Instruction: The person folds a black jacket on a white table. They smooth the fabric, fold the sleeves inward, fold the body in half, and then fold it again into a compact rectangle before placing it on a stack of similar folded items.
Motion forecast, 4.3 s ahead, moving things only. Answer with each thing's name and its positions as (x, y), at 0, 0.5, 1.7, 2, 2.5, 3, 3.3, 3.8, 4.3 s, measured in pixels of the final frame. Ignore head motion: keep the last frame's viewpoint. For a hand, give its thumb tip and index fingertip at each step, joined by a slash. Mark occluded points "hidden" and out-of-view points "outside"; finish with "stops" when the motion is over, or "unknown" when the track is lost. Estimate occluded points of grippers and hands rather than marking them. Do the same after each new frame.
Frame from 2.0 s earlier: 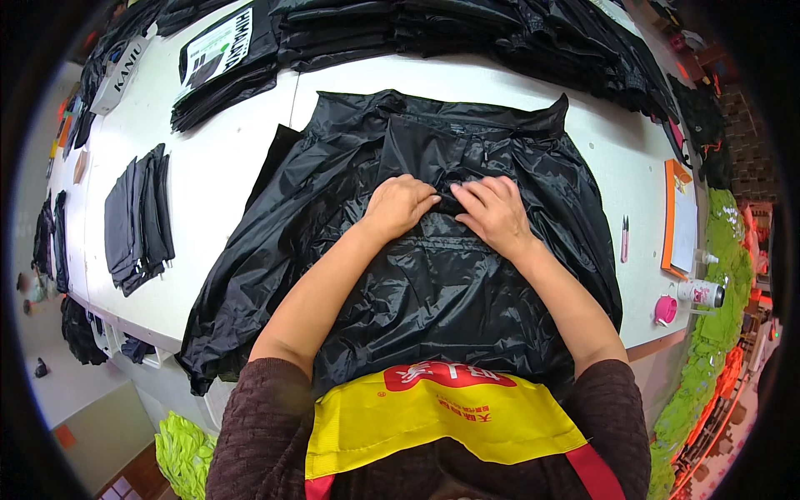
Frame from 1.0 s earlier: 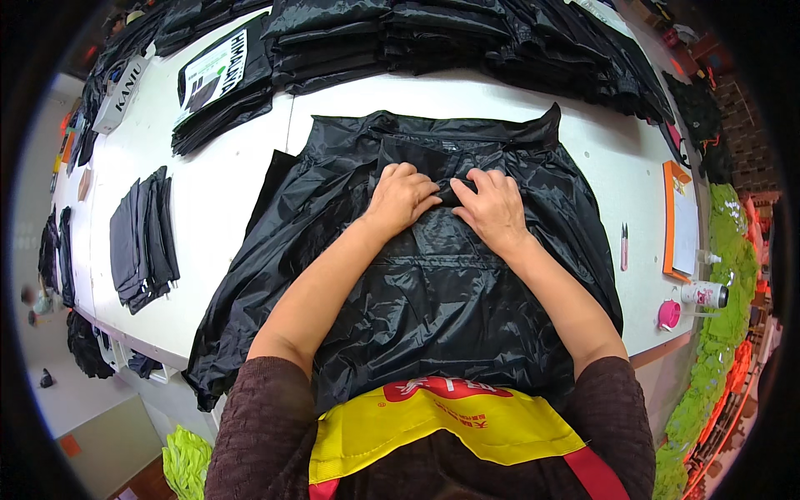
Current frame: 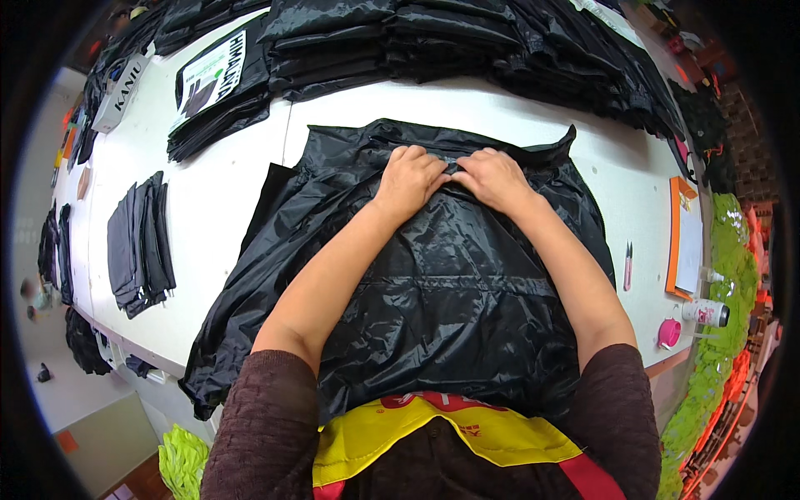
black jacket: (430, 280) (423, 272) (420, 270) (425, 263) (438, 267) (435, 269) (437, 270) (445, 270) (446, 270)
left hand: (446, 178)/(445, 166) (441, 171)/(443, 151) (447, 141)/(440, 134) (435, 138)/(421, 141) (498, 145)/(486, 141) (483, 151)/(476, 153) (497, 145)/(486, 145) (508, 161)/(510, 144) (506, 155)/(504, 139)
right hand: (457, 178)/(465, 168) (458, 148)/(457, 146) (460, 129)/(460, 121) (498, 134)/(502, 129) (496, 134)/(499, 131) (505, 140)/(503, 140) (502, 137)/(503, 138) (509, 123)/(508, 124) (533, 155)/(535, 151)

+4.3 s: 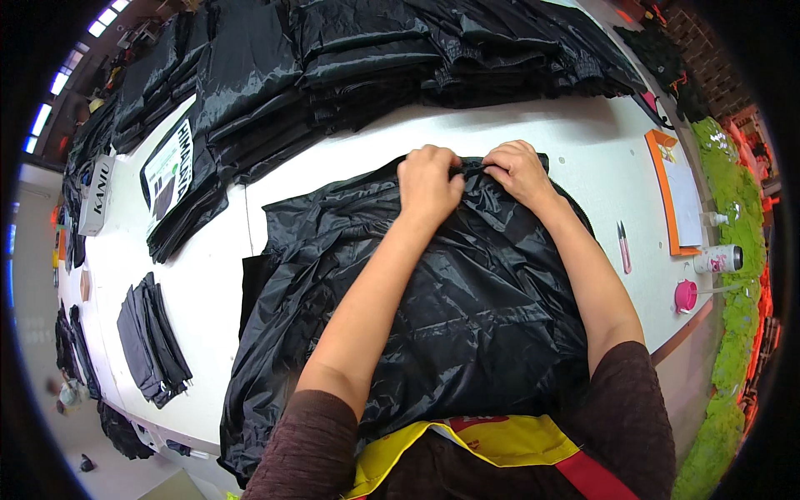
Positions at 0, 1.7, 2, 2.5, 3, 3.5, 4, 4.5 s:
black jacket: (431, 312) (381, 325) (375, 321) (396, 318) (391, 321) (391, 322) (404, 323) (437, 303)
pink thread snips: (624, 247) (624, 247) (624, 247) (624, 247) (624, 247) (624, 247) (627, 239) (610, 200)
left hand: (460, 179)/(454, 163) (322, 208)/(319, 206) (317, 206)/(314, 205) (369, 191)/(357, 188) (366, 177)/(354, 180) (272, 270)/(259, 264) (273, 272)/(261, 265) (267, 268)/(257, 266)
right hand: (490, 168)/(490, 163) (348, 197)/(351, 180) (340, 195)/(342, 180) (405, 205)/(406, 161) (404, 201)/(404, 161) (485, 176)/(492, 144) (625, 239)/(630, 244) (594, 198)/(594, 208)

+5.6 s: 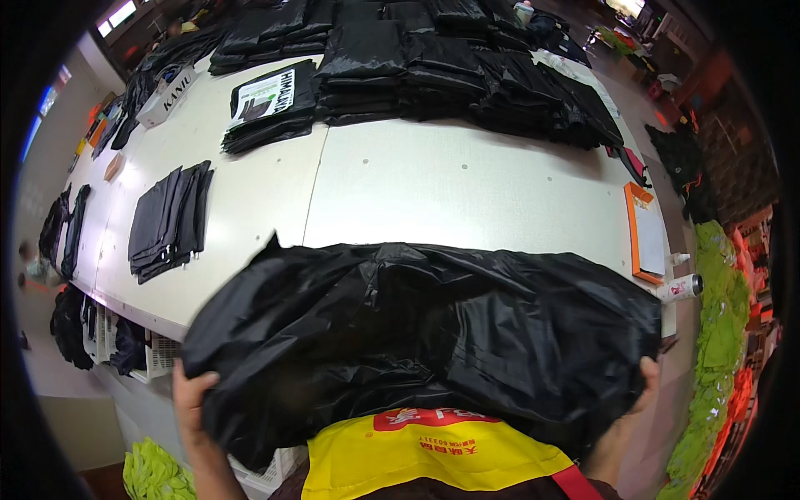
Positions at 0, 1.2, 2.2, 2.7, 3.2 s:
black jacket: (419, 327) (393, 226) (384, 242) (378, 247) (347, 275)
left hand: (205, 378)/(193, 344) (267, 288)/(267, 287) (235, 309)/(232, 308) (200, 283)/(204, 274) (205, 283)/(216, 282)
right hand: (642, 353)/(631, 344) (488, 313)/(484, 305) (552, 314)/(557, 315) (554, 320)/(559, 317) (484, 307)/(477, 305)

